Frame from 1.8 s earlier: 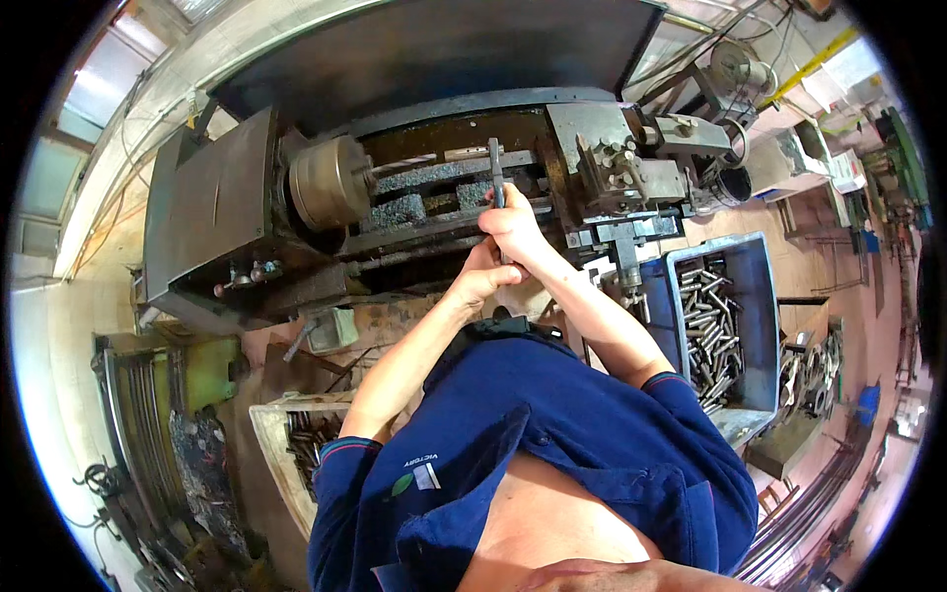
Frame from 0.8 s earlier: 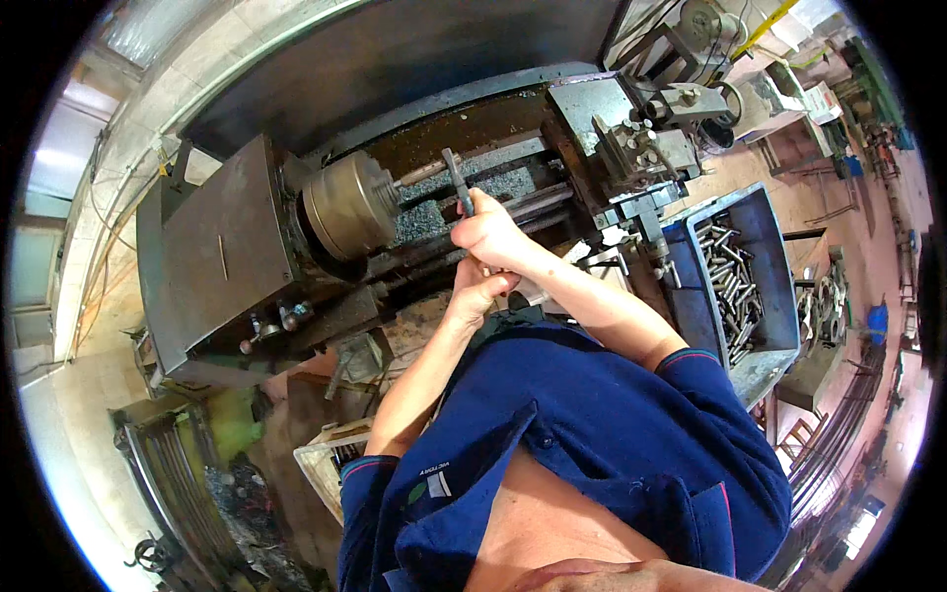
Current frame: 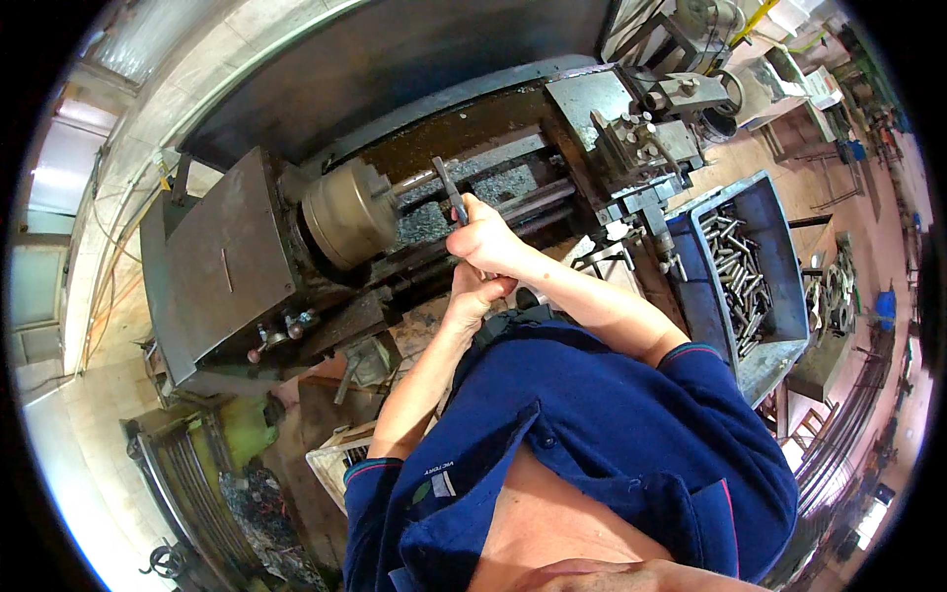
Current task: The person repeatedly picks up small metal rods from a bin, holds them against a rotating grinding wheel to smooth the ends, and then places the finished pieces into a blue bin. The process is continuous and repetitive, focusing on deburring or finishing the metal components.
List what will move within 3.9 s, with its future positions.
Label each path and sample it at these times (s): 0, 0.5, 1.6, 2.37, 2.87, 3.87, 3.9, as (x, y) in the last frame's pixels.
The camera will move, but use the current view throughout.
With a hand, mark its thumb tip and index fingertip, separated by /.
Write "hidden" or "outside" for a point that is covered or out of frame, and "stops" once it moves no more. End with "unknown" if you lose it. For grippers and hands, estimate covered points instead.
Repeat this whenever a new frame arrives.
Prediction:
long pliers with reddish handles: (460, 213) (479, 203) (457, 207) (483, 200) (582, 244) (684, 318) (672, 322)
short metal rod: (422, 178) (439, 168) (419, 175) (445, 165) (586, 200) hidden hidden
left hand: (516, 285)/(509, 259) (526, 275)/(517, 251) (509, 274)/(504, 260) (530, 273)/(522, 249) (577, 318)/(563, 260) (579, 365)/(559, 332) (577, 363)/(557, 331)
right hand: (456, 237)/(460, 221) (471, 227)/(476, 212) (454, 231)/(458, 219) (479, 224)/(483, 211) (561, 274)/(566, 237) (716, 310)/(672, 287) (706, 324)/(660, 299)

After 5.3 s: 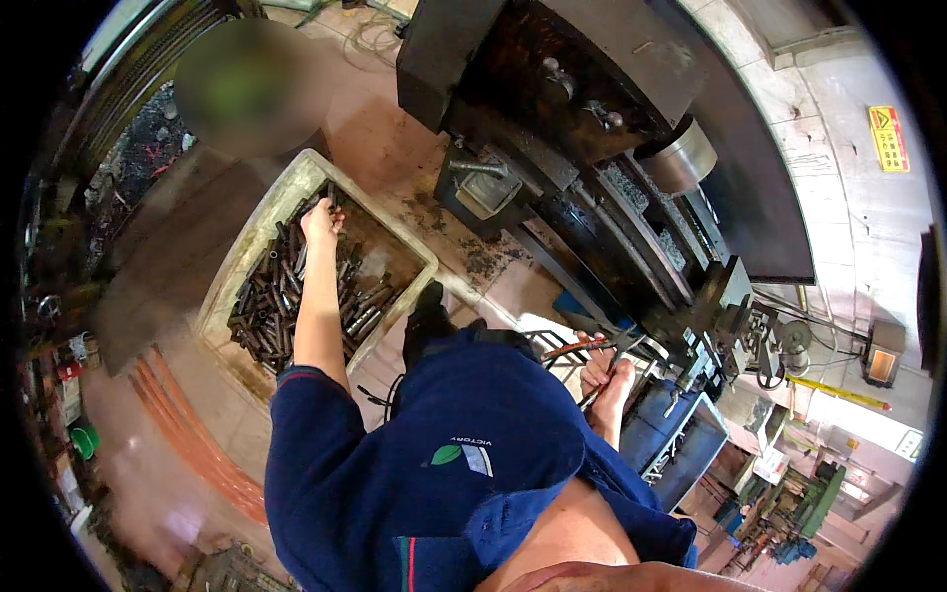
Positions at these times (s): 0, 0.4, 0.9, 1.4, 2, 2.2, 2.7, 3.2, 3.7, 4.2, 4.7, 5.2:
long pliers with reddish handles: (601, 352) (578, 321) (584, 343) (592, 342) (655, 320) (664, 301) (690, 271) (676, 239) (665, 220) (659, 210) (645, 193) (660, 206)
short metal rod: (331, 198) (467, 226) (587, 300) (598, 300) (678, 284) (685, 266) (708, 237) (687, 204) (684, 191) (676, 176) (664, 162) (680, 177)
left hand: (328, 198)/(332, 203) (442, 234)/(448, 235) (579, 298)/(578, 297) (594, 287)/(592, 288) (609, 363)/(619, 332) (622, 353)/(631, 323) (667, 322)/(667, 298) (653, 299)/(652, 280) (643, 278)/(638, 267) (648, 270)/(645, 261) (644, 257)/(639, 246) (642, 254)/(640, 250)
right hand: (620, 353)/(600, 335) (571, 341)/(558, 315) (571, 361)/(572, 353) (577, 355)/(577, 345) (642, 314)/(646, 310) (653, 297)/(658, 297) (675, 270)/(682, 260) (661, 242)/(660, 239) (646, 213)/(650, 222) (614, 190)/(623, 195) (600, 166)/(608, 166) (634, 197)/(634, 199)

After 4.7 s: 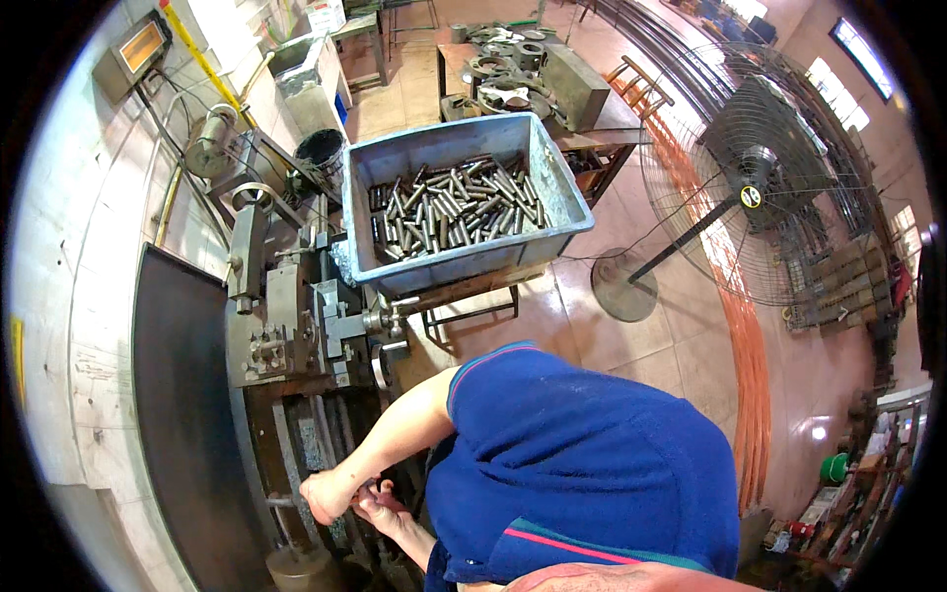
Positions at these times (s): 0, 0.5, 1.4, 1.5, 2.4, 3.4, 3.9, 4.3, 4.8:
long pliers with reddish handles: (311, 500) (314, 506) (310, 495) (311, 493) (308, 476) (340, 418) (409, 364) (454, 249) (445, 444)
short metal rod: (281, 518) (284, 523) (283, 512) (284, 514) (277, 496) (296, 401) (381, 318) hidden hidden
left hand: (363, 498)/(351, 484) (363, 499)/(355, 488) (367, 476)/(363, 468) (368, 474)/(364, 464) (367, 464)/(363, 458) (402, 425)/(356, 432) (469, 404)/(398, 398) (455, 451)/(433, 454) (502, 558)/(489, 559)
right hand: (332, 523)/(319, 511) (333, 520)/(329, 510) (330, 505)/(326, 495) (329, 501)/(326, 491) (322, 489)/(322, 479) (356, 437)/(326, 433) (412, 373)/(396, 373) (452, 223)/(432, 245) (431, 436)/(423, 448)

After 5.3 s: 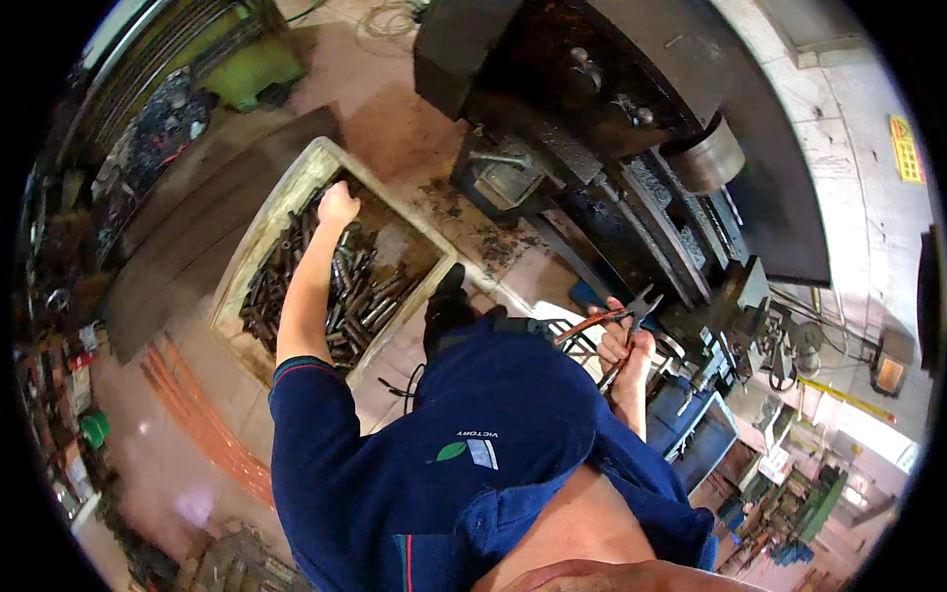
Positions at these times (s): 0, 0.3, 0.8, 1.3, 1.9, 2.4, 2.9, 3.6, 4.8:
long pliers with reddish handles: (614, 323) (617, 336) (622, 324) (617, 324) (631, 320) (690, 292) (717, 274) (719, 263) (700, 236)
short metal rod: hidden hidden (382, 201) (624, 274) (638, 277) (711, 256) (736, 240) (732, 226) (705, 203)
left hand: (354, 200)/(345, 192) (364, 201)/(358, 197) (362, 207)/(365, 208) (624, 271)/(618, 271) (637, 263)/(634, 264) (647, 339)/(656, 320) (688, 321)/(691, 304) (697, 314)/(701, 302) (675, 288)/(671, 276)
right hand: (640, 327)/(615, 301) (638, 338)/(614, 316) (634, 327)/(614, 310) (606, 351)/(598, 330) (615, 338)/(611, 329) (677, 286)/(681, 285) (704, 273)/(708, 265) (703, 262)/(708, 256) (686, 236)/(685, 233)

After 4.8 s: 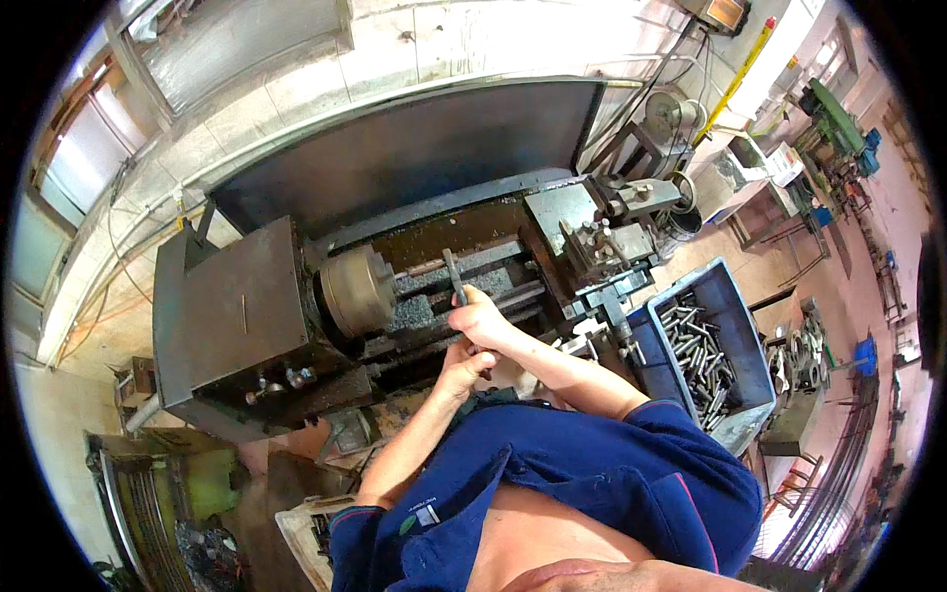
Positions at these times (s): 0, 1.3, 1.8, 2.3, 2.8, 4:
long pliers with reddish handles: (462, 296) (463, 295) (450, 295) (534, 315) (630, 376) (532, 427)
short metal rod: (432, 277) (431, 265) (422, 266) (530, 266) hidden hidden
left hand: (492, 357)/(489, 340) (498, 351)/(494, 344) (490, 349)/(484, 343) (542, 383)/(520, 347) (547, 405)/(545, 383) (340, 518)/(339, 517)
right hand: (452, 317)/(455, 309) (453, 311)/(458, 308) (443, 311)/(446, 309) (522, 332)/(521, 311) (626, 381)/(617, 367) (543, 417)/(517, 403)

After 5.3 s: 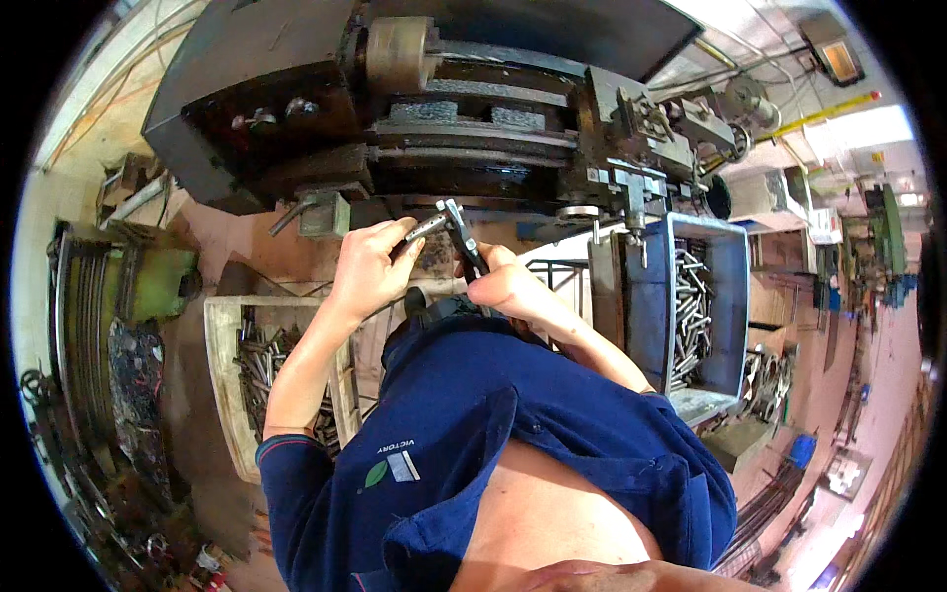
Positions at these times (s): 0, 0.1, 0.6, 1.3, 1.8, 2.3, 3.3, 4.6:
long pliers with reddish handles: (472, 260) (479, 258) (481, 252) (524, 163) (542, 119) (481, 104) (495, 110) (493, 105)
short metal rod: (425, 228) (435, 223) (451, 211) (513, 116) (527, 78) (468, 68) (480, 70) (473, 65)
left hand: (418, 242)/(415, 223) (427, 237)/(424, 219) (419, 224)/(412, 201) (520, 233)/(524, 206) (552, 180)/(550, 161) (499, 168)/(498, 158) (500, 175)/(500, 159) (508, 170)/(506, 162)
right hand: (474, 286)/(474, 277) (479, 287)/(479, 275) (473, 279)/(472, 267) (506, 170)/(512, 162) (528, 131)/(530, 121) (467, 118)/(475, 118) (483, 121)/(489, 118) (478, 113)/(482, 117)

